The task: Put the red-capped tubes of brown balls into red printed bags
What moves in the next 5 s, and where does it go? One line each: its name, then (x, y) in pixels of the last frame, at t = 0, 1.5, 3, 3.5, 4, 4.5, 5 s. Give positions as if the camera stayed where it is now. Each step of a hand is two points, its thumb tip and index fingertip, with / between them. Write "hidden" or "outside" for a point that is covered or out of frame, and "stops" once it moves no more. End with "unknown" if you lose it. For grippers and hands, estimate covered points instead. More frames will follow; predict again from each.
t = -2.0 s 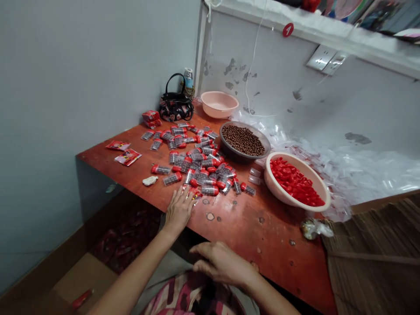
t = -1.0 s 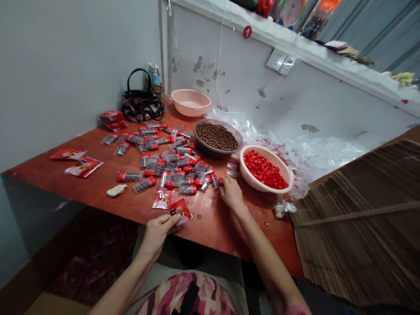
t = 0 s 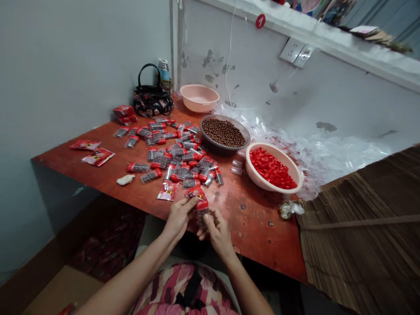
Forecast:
red printed bag: (195, 194) (200, 197) (201, 195) (199, 197) (199, 198) (198, 201) (195, 205)
left hand: (197, 199)/(198, 201) (205, 207)/(206, 207) (207, 206)/(207, 210) (206, 210)/(209, 216) (203, 210)/(204, 215) (202, 211)/(204, 216) (199, 213)/(205, 217)
right hand: (207, 214)/(205, 210) (216, 201)/(219, 192) (209, 221)/(209, 221) (207, 222)/(207, 223) (206, 223)/(207, 223) (206, 225)/(207, 227) (206, 226)/(206, 229)

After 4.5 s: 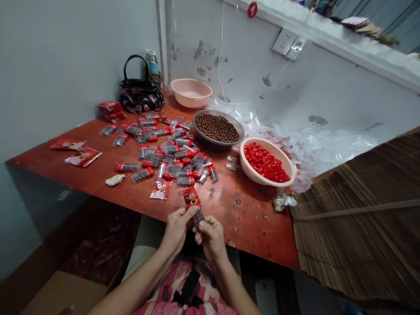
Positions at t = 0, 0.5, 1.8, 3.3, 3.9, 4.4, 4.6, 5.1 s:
red printed bag: (192, 199) (189, 203) (196, 210) hidden hidden hidden hidden hidden
red printed bag: hidden hidden hidden (162, 188) (177, 201) (171, 210) (159, 210) (161, 196)
red-capped tube of brown balls: (186, 180) (186, 180) (186, 180) (186, 180) (186, 180) (190, 181) (191, 181) (188, 193)
left hand: (196, 208)/(198, 213) (193, 210)/(199, 214) (203, 220)/(208, 220) (162, 202)/(160, 191) (172, 207)/(172, 194) (169, 210)/(170, 212) (159, 208)/(159, 209) (156, 196)/(155, 195)
right hand: (200, 222)/(201, 224) (200, 224)/(201, 226) (197, 231)/(199, 235) (184, 217)/(184, 221) (181, 200)/(184, 191) (178, 183)/(182, 179) (190, 189)/(187, 184) (191, 203)/(189, 204)

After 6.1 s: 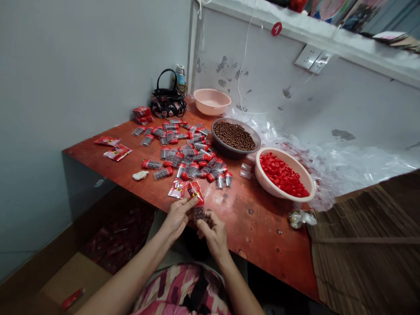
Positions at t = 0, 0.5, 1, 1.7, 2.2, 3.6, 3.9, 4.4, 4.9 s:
red printed bag: (195, 193) (196, 191) (197, 191) (198, 198) (176, 209) hidden hidden hidden hidden
red-capped tube of brown balls: (199, 211) (200, 208) (200, 209) (199, 212) (180, 219) hidden hidden hidden hidden
red printed bag: hidden hidden hidden hidden (179, 187) (198, 203) (192, 203) (200, 190) (209, 191)
red-capped tube of brown balls: (228, 179) (228, 179) (228, 179) (228, 179) (228, 179) (228, 179) (228, 178) (208, 209) (212, 208)
left hand: (197, 199)/(199, 202) (198, 200)/(199, 201) (200, 202)/(199, 207) (202, 211)/(204, 217) (178, 220)/(182, 221) (196, 206)/(197, 210) (193, 202)/(191, 205) (198, 192)/(197, 193) (209, 198)/(209, 197)
right hand: (201, 220)/(200, 219) (202, 217)/(201, 216) (203, 218)/(202, 217) (202, 219)/(204, 218) (182, 224)/(191, 220) (214, 188)/(213, 186) (229, 179)/(231, 181) (209, 216)/(208, 214) (212, 215)/(210, 211)

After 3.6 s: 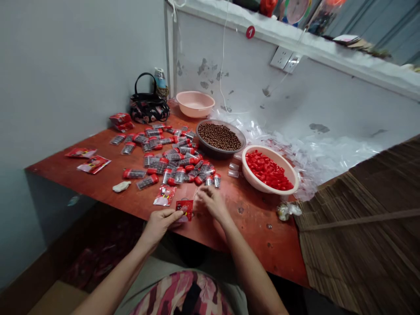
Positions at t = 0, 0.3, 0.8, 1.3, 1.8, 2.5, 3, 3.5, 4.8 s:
red printed bag: (184, 209) (178, 210) (186, 195) (195, 195) (195, 194) (194, 198) (177, 206) (121, 217) hidden
red-capped tube of brown balls: (217, 180) (216, 180) (195, 214) (199, 212) (199, 211) (197, 213) (179, 218) (131, 222) hidden
red printed bag: hidden hidden hidden hidden hidden hidden hidden (163, 195) (185, 213)
left hand: (183, 213)/(185, 216) (180, 208)/(178, 212) (185, 198)/(184, 198) (195, 202)/(196, 202) (198, 205)/(198, 210) (197, 208)/(199, 214) (181, 220)/(184, 225) (134, 230)/(142, 225) (186, 213)/(185, 218)
right hand: (201, 192)/(201, 189) (217, 181)/(220, 182) (198, 221)/(196, 219) (200, 219)/(199, 215) (200, 217)/(200, 215) (199, 221)/(199, 214) (178, 225)/(189, 218) (157, 236)/(166, 218) (206, 185)/(209, 187)

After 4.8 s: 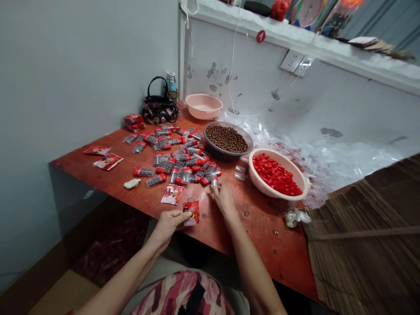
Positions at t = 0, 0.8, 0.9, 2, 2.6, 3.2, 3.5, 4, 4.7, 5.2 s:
red printed bag: (191, 213) (193, 196) (194, 196) (201, 196) (199, 199) (200, 201) (200, 204) (204, 201) (198, 201) (196, 205)
red-capped tube of brown balls: (214, 184) (203, 214) (204, 214) (208, 213) (203, 216) (202, 217) (200, 218) (203, 216) (201, 216) (199, 220)
left hand: (192, 213)/(191, 218) (194, 199)/(192, 198) (195, 199)/(194, 200) (206, 207)/(207, 209) (206, 210)/(209, 213) (204, 212)/(208, 214) (207, 216)/(210, 217) (201, 212)/(205, 221) (200, 210)/(202, 214) (199, 213)/(201, 219)
right hand: (212, 186)/(214, 189) (205, 221)/(207, 220) (205, 221)/(208, 220) (208, 219)/(209, 218) (205, 222)/(206, 223) (204, 224)/(205, 225) (202, 227)/(203, 229) (206, 222)/(207, 224) (205, 223)/(205, 219) (203, 225)/(204, 223)

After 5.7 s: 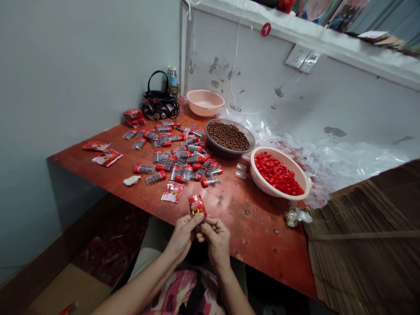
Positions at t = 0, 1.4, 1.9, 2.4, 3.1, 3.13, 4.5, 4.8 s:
red printed bag: (173, 192) (181, 200) (169, 202) (172, 200) (191, 189) (192, 189) (202, 192) (198, 195)
red-capped tube of brown balls: (209, 181) (209, 181) (209, 181) (209, 178) (199, 206) (200, 206) (204, 206) (201, 208)
red printed bag: hidden (191, 196) (186, 193) (180, 191) stops
left hand: (202, 215)/(206, 221) (182, 207)/(186, 195) (172, 204)/(172, 208) (172, 198)/(173, 199) (192, 189)/(192, 194) (193, 190)/(193, 195) (206, 202)/(206, 209) (202, 206)/(203, 210)
right hand: (204, 224)/(205, 223) (191, 199)/(195, 191) (182, 193)/(187, 187) (214, 181)/(210, 177) (202, 210)/(199, 208) (203, 210)/(199, 208) (207, 207)/(207, 207) (206, 212)/(206, 210)

